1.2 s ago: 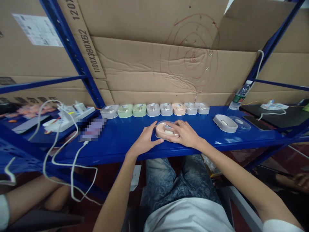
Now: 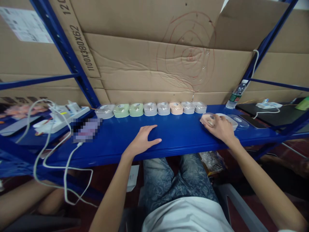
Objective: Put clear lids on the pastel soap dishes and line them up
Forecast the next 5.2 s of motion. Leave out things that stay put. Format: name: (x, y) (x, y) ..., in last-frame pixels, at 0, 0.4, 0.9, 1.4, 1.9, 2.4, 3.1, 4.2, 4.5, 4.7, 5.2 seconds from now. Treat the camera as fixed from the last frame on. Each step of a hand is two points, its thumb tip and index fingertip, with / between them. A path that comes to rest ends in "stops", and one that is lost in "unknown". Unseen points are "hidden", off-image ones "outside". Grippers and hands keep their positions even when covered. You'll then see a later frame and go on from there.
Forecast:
clear oval lid: (240, 122) (240, 122) (240, 122) (240, 122) (240, 122) (245, 125) (234, 114) (228, 119) stops
grey soap dish base: (200, 108) (199, 108) (202, 107) (179, 108) (165, 130) stops
clear oval lid: (199, 105) (198, 105) (201, 105) (179, 104) (166, 125) stops
left hand: (161, 139)/(158, 126) (161, 139)/(158, 126) (160, 138)/(158, 126) (160, 136)/(152, 119) (160, 137)/(159, 121) stops
right hand: (204, 123)/(213, 117) (197, 108)/(201, 101) (198, 107)/(206, 103) (182, 112)/(184, 102) (201, 118)/(201, 104) (243, 131)/(247, 128) (233, 117)/(238, 111) (228, 121)/(230, 115) (227, 121)/(229, 115) (227, 122)/(228, 115) (224, 125)/(227, 116)

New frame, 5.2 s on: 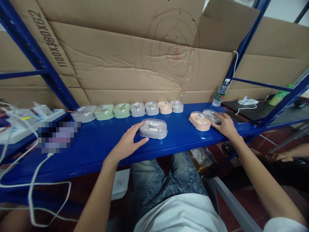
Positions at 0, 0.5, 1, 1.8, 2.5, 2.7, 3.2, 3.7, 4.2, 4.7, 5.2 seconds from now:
grey soap dish base: (154, 130) (153, 131) (154, 131) (150, 136) stops
clear oval lid: (154, 126) (153, 126) (153, 127) (172, 120) (174, 121) (174, 121) (174, 121) (174, 121) (171, 122) (150, 131) (150, 131)
grey slotted soap dish insert: (154, 128) (153, 129) (154, 130) (150, 133) (150, 132) (151, 122) (150, 127) (149, 132) (152, 132) stops
left hand: (149, 138)/(147, 122) (148, 138)/(147, 121) (149, 139)/(144, 120) (150, 141)/(144, 125) (151, 143)/(140, 122) (151, 143)/(138, 121) (150, 143)/(138, 121) (149, 143)/(142, 121) (150, 142)/(145, 124) (150, 144)/(141, 121) (149, 143)/(144, 124)
right hand: (211, 122)/(213, 114) (211, 122)/(214, 112) (183, 124)/(183, 109) (171, 123)/(171, 115) (150, 139)/(147, 126) (155, 125)/(153, 119) (153, 132)/(151, 121) (149, 141)/(147, 128) (169, 126)/(168, 117) (150, 140)/(144, 128) (152, 143)/(146, 129)

